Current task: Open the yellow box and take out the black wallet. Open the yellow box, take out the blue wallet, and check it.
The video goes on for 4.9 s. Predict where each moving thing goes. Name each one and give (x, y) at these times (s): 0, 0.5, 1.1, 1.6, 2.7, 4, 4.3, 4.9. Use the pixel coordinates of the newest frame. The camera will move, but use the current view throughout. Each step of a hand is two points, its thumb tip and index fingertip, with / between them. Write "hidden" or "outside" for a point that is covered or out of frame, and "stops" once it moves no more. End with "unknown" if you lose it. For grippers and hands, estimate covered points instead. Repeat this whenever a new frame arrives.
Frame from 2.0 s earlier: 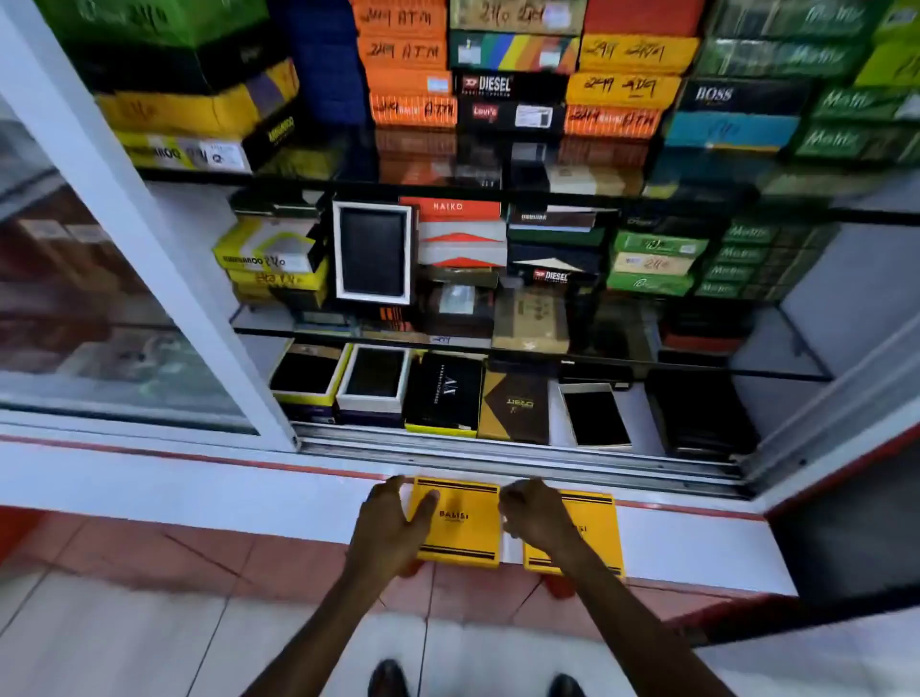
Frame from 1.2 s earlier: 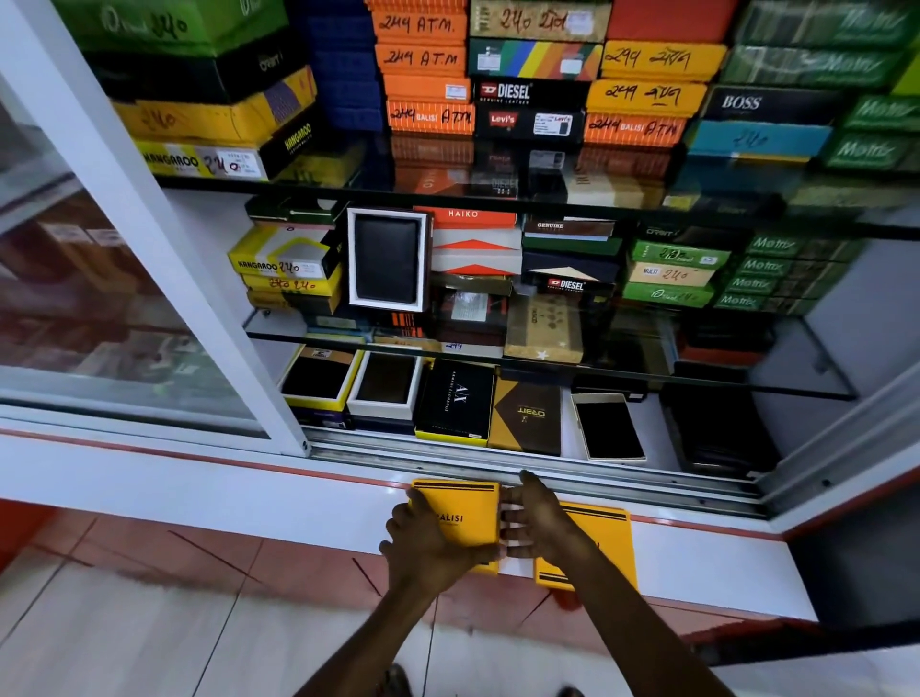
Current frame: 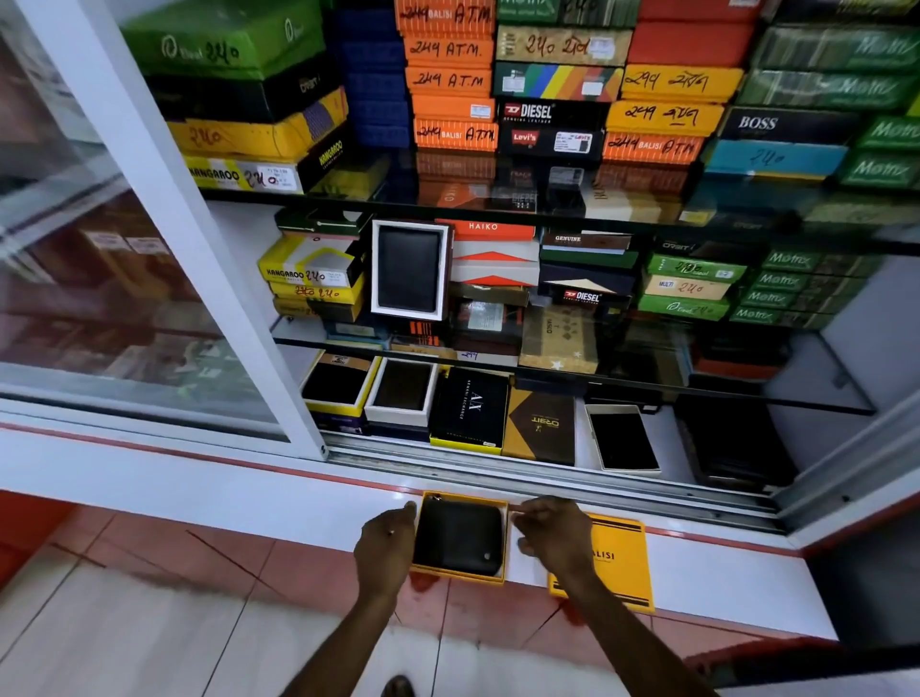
yellow Balisi box: (461, 537) (499, 535) stops
yellow Balisi box: (604, 560) (605, 557) (628, 556) (645, 555) (670, 565) stops
black zip wallet: (461, 536) (497, 536) stops
blue zip wallet: hidden hidden (638, 567) (629, 551) (629, 560) (581, 427) (580, 374) (611, 355)
left hand: (412, 507)/(422, 523) (571, 528)/(569, 553) (650, 544)/(599, 536) (544, 547)/(553, 536) (589, 518)/(592, 522) (587, 366)/(590, 396) (546, 357)/(561, 380) (564, 367)/(587, 359)
right hand: (515, 523)/(519, 520) (667, 530)/(631, 567) (663, 572)/(650, 570) (682, 566)/(683, 555) (641, 534)/(656, 549) (665, 424)/(658, 415) (648, 420)/(639, 404) (642, 405)/(626, 384)

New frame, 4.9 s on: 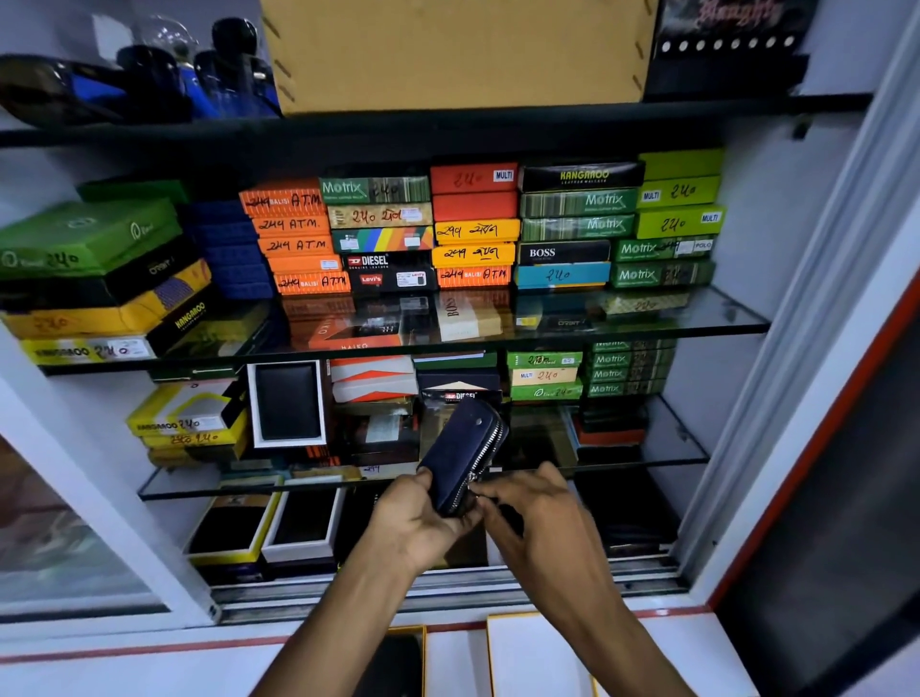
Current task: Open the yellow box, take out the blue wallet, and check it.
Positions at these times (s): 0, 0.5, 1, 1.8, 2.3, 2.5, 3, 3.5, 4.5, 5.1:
yellow Balisi box: (536, 657) (536, 657) (536, 657) (536, 657) (536, 657) (536, 657) (536, 657) (540, 663) (517, 396) (524, 400)
blue zip wallet: (463, 456) (462, 446) (467, 500) (483, 491) (501, 499) (510, 559) (535, 658) (538, 665) (517, 399) (523, 400)
left hand: (432, 473)/(453, 460) (438, 462)/(448, 450) (430, 485)/(451, 469) (440, 495)/(443, 462) (444, 523)/(454, 491) (471, 563)/(465, 522) (505, 648)/(493, 643) (522, 662)/(510, 664) (487, 386)/(478, 385) (458, 412)/(450, 398)
right hand: (481, 502)/(467, 484) (499, 495)/(495, 483) (538, 447)/(531, 443) (541, 510)/(529, 460) (561, 509)/(556, 476) (559, 562)/(556, 517) (575, 660)/(561, 642) (575, 668)/(571, 655) (552, 385)/(561, 378) (568, 399)/(580, 380)

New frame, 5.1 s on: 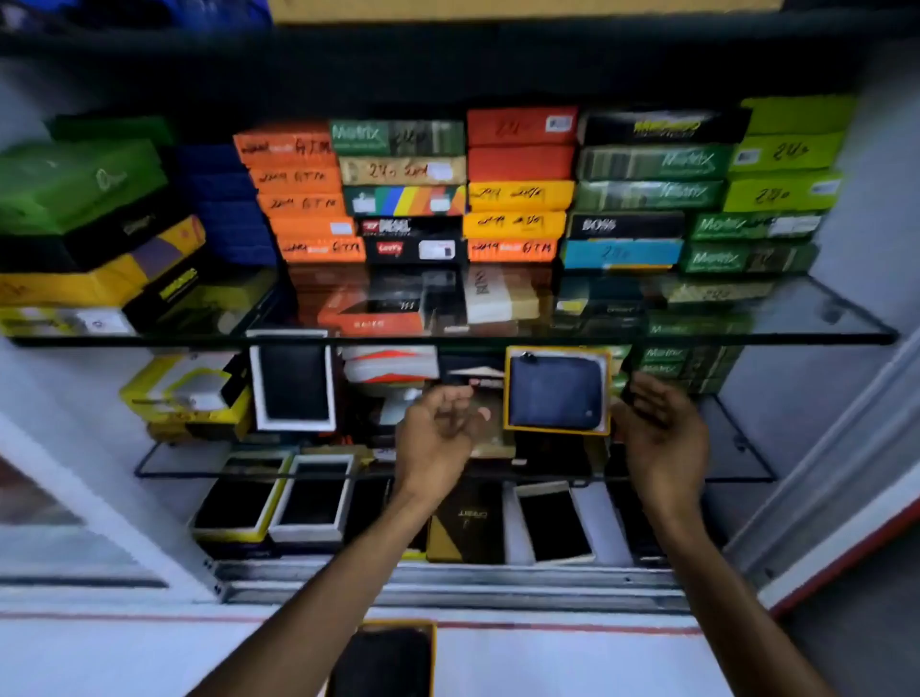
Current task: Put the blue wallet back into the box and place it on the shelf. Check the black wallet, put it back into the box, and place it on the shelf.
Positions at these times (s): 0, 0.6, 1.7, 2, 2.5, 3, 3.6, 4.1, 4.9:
black zip wallet: (384, 662) (378, 689) (356, 639) (356, 635) (390, 522) (419, 498) (448, 629) (423, 561) (372, 657)
left hand: (481, 412)/(472, 394) (341, 672)/(336, 665) (343, 573)/(364, 597) (348, 558)/(371, 586) (364, 520)/(393, 532) (393, 513)/(416, 503) (409, 577)/(443, 557) (368, 555)/(386, 517) (336, 666)/(323, 637)
right hand: (611, 405)/(626, 384) (420, 669)/(413, 669) (406, 559)/(388, 527) (411, 555)/(403, 537) (397, 606)/(392, 584) (451, 567)/(444, 551) (442, 519)/(437, 508) (488, 593)/(479, 534) (415, 660)/(417, 631)

